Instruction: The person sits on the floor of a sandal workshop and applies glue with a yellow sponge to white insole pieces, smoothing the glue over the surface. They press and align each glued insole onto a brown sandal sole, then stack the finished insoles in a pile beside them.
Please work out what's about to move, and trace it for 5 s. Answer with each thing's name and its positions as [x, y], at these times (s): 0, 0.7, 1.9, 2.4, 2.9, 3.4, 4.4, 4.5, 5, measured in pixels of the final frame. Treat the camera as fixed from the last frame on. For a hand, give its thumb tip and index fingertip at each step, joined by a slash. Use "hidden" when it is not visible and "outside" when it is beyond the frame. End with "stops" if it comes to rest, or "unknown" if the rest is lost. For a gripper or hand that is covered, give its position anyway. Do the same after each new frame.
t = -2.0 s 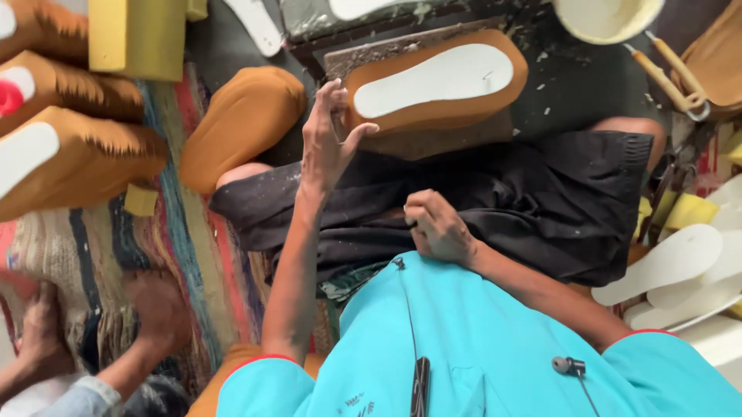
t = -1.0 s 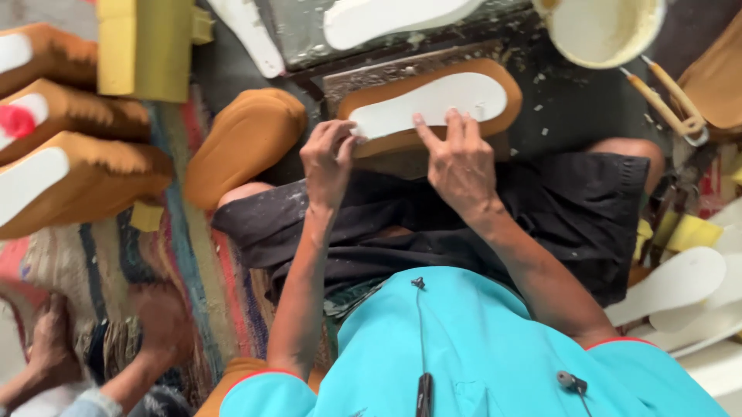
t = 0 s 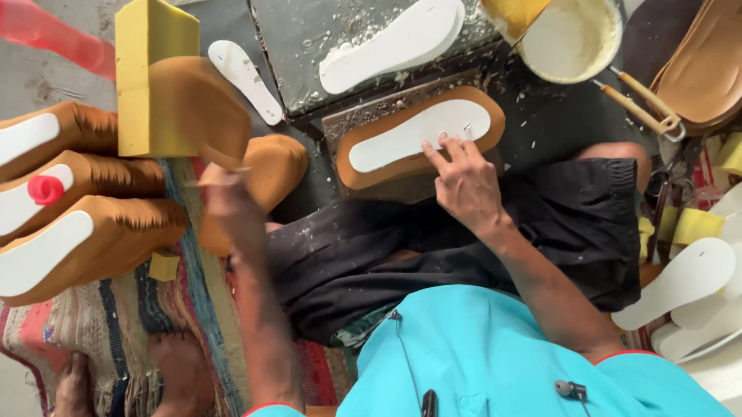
brown sandal sole: [199, 110] [322, 234] [431, 132] [426, 121] [427, 134] [419, 131] stops
yellow glue sponge: [514, 15] [514, 15] [514, 15] [514, 15] [514, 15] [514, 15] [347, 6] outside outside
left hand: [239, 174]/[234, 164] [308, 222]/[318, 201] [351, 158]/[344, 140] [339, 149]/[330, 137] [360, 187]/[374, 146] [375, 177]/[364, 143] [332, 91]/[346, 71] stops
right hand: [443, 172]/[426, 141] [431, 183]/[440, 134] [486, 126]/[486, 115] [498, 112]/[534, 98] [503, 102]/[515, 105] [543, 60]/[568, 50] [375, 10]/[348, 13] outside [443, 23]/outside

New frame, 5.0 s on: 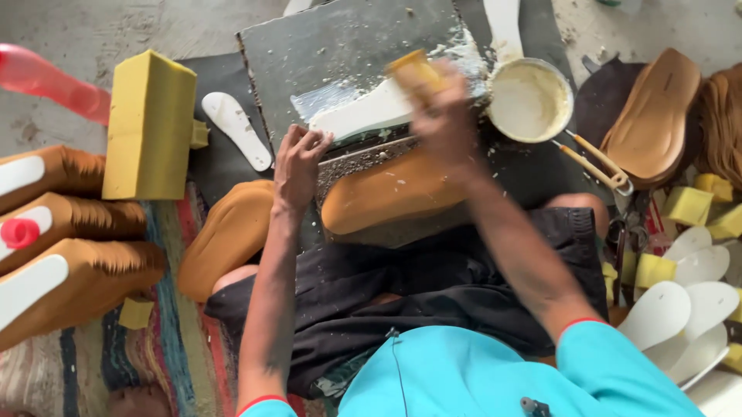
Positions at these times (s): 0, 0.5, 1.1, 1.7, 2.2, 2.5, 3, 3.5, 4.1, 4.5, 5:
yellow glue sponge: [415, 75] [373, 87] [382, 80] [397, 76] [376, 87] [428, 74] [395, 100] [363, 126] [360, 113] [413, 103] [479, 51]
left hand: [316, 154]/[333, 133] [332, 153]/[335, 136] [322, 148]/[331, 135] [319, 149]/[326, 136] [337, 153]/[334, 142] [353, 90]/[347, 73] [419, 69]/[439, 48] [363, 76]/[359, 63] [388, 83]/[394, 61] [305, 115]/[321, 109] [304, 139]/[319, 124]
right hand: [414, 101]/[400, 71] [379, 106]/[366, 94] [399, 86]/[397, 71] [417, 92]/[422, 77] [394, 101]/[384, 82] [431, 98]/[444, 80] [330, 174]/[332, 158] [367, 143]/[366, 113] [360, 136]/[363, 105] [415, 125]/[408, 95] [483, 68]/[473, 53]

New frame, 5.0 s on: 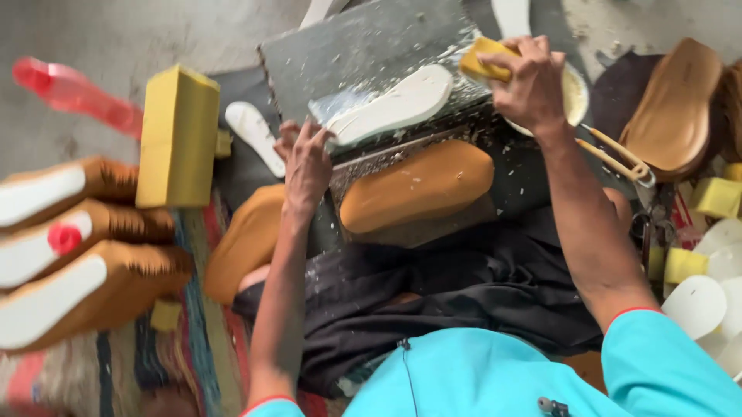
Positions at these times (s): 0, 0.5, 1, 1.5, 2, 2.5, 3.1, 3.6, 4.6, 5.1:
yellow glue sponge: [487, 60] [435, 53] [457, 39] [476, 74] stops
white insole: [391, 109] [394, 106] [396, 107] [368, 165] [400, 225] [437, 207] [414, 208] [409, 206] [431, 212] [431, 212]
left hand: [321, 154]/[335, 139] [328, 151]/[327, 128] [328, 138]/[331, 134] [303, 221]/[301, 209] [304, 247]/[301, 240] [364, 236]/[343, 221] [360, 226]/[337, 210] [359, 221]/[338, 207] [465, 343]/[448, 295] [448, 293]/[435, 269]
right hand: [492, 76]/[482, 63] [445, 83]/[423, 65] [452, 60]/[459, 38] [434, 136]/[442, 95] [437, 174]/[436, 142] [492, 193]/[493, 183] [469, 197]/[484, 188] [466, 224]/[424, 201] [512, 217]/[505, 205] [502, 238]/[505, 228]

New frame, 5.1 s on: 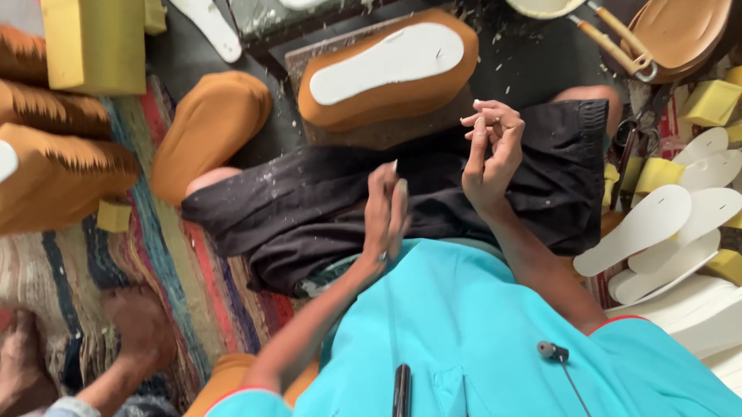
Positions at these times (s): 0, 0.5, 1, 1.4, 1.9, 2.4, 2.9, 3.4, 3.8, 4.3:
brown sandal sole: [211, 133] [211, 133] [211, 133] [168, 129] [333, 200] [306, 147] [356, 46] [324, 195] [395, 71] [379, 63]
left hand: [411, 186]/[400, 161] [462, 208]/[457, 189] [178, 104]/[133, 78] [180, 132]/[167, 104] [349, 177]/[330, 140] [304, 155]/[301, 135] [353, 78]/[389, 41] [331, 176]/[349, 150] [316, 130]/[310, 96] [295, 100]/[288, 85]
right hand: [477, 123]/[481, 110] [493, 133]/[508, 115] [551, 97]/[535, 101] [507, 107]/[517, 103] [388, 163]/[385, 140] [392, 127]/[399, 104] [410, 117]/[408, 84] [391, 173]/[403, 64] [461, 67]/[471, 56] [436, 58]/[459, 43]

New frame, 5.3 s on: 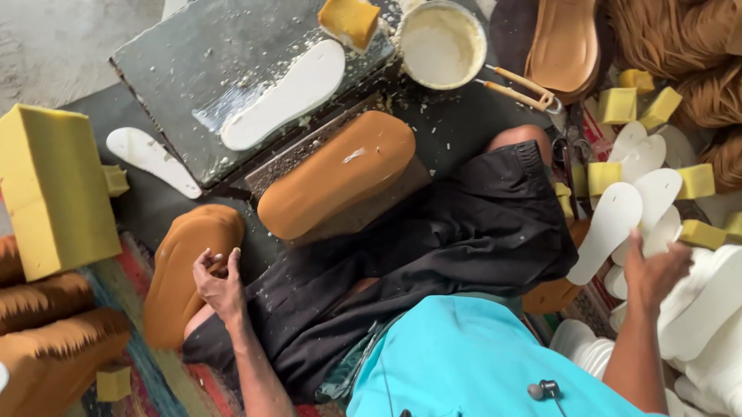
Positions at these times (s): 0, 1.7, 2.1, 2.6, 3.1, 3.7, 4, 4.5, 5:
stack of white insoles: [701, 303] [669, 281] [634, 185] [172, 184] [152, 75] [37, 32] [26, 32] [158, 66] [72, 6]
left hand: [233, 252]/[209, 252] [222, 255]/[206, 256] [342, 233]/[326, 215] [230, 195]/[159, 188] [205, 94]/[105, 46] [91, 46]/outside [95, 49]/outside [205, 86]/[116, 17] [129, 26]/outside
right hand: [627, 233]/[669, 242] [594, 206]/[605, 244] [471, 211]/[466, 210] [417, 208]/[413, 161] [467, 149]/[453, 148] [453, 156]/[448, 149] [449, 156]/[446, 149] stops

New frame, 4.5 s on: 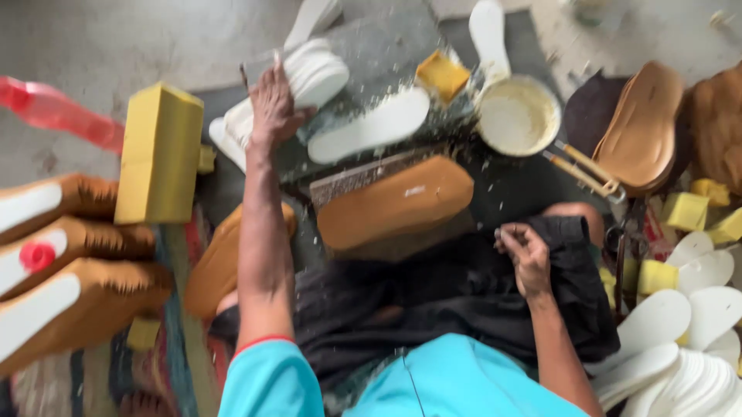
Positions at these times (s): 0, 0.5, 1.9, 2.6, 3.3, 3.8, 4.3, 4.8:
stack of white insoles: [290, 95] [264, 49] [371, 104] [378, 103] [378, 107] [378, 107] [378, 107] [363, 111]
left hand: [315, 117]/[274, 55] [289, 67]/[235, 23] [371, 108]/[388, 77] [329, 160]/[315, 112] [323, 153]/[283, 99] [282, 154]/[255, 124] [321, 161]/[300, 115] [321, 155]/[311, 138]
right hand: [506, 236]/[504, 229] [503, 234]/[501, 227] [500, 233]/[498, 227] [499, 230]/[498, 224] [499, 232]/[499, 225] [507, 229]/[507, 223] [499, 220]/[503, 212] [440, 91]/[447, 70]

